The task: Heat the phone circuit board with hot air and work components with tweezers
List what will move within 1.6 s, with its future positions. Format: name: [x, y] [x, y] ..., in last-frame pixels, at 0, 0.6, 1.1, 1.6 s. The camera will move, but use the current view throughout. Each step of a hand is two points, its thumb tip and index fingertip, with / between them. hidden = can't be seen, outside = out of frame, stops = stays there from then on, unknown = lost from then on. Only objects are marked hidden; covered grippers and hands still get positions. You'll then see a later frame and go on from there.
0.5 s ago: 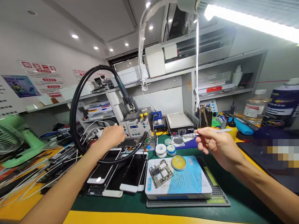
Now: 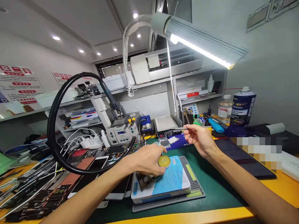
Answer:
metal tweezers: [189, 128] [192, 126] [177, 140] [175, 139]
round yellow flux tin: [164, 162] [167, 151] stops
phone circuit board: [145, 179] [145, 179] [146, 175] [156, 171]
left hand: [166, 167]/[166, 155] [161, 147]/[159, 142] [140, 187]/[140, 168] [148, 180]/[149, 160]
right hand: [185, 123]/[183, 122] [189, 120]/[187, 120] [171, 138]/[172, 142] [171, 138]/[172, 140]

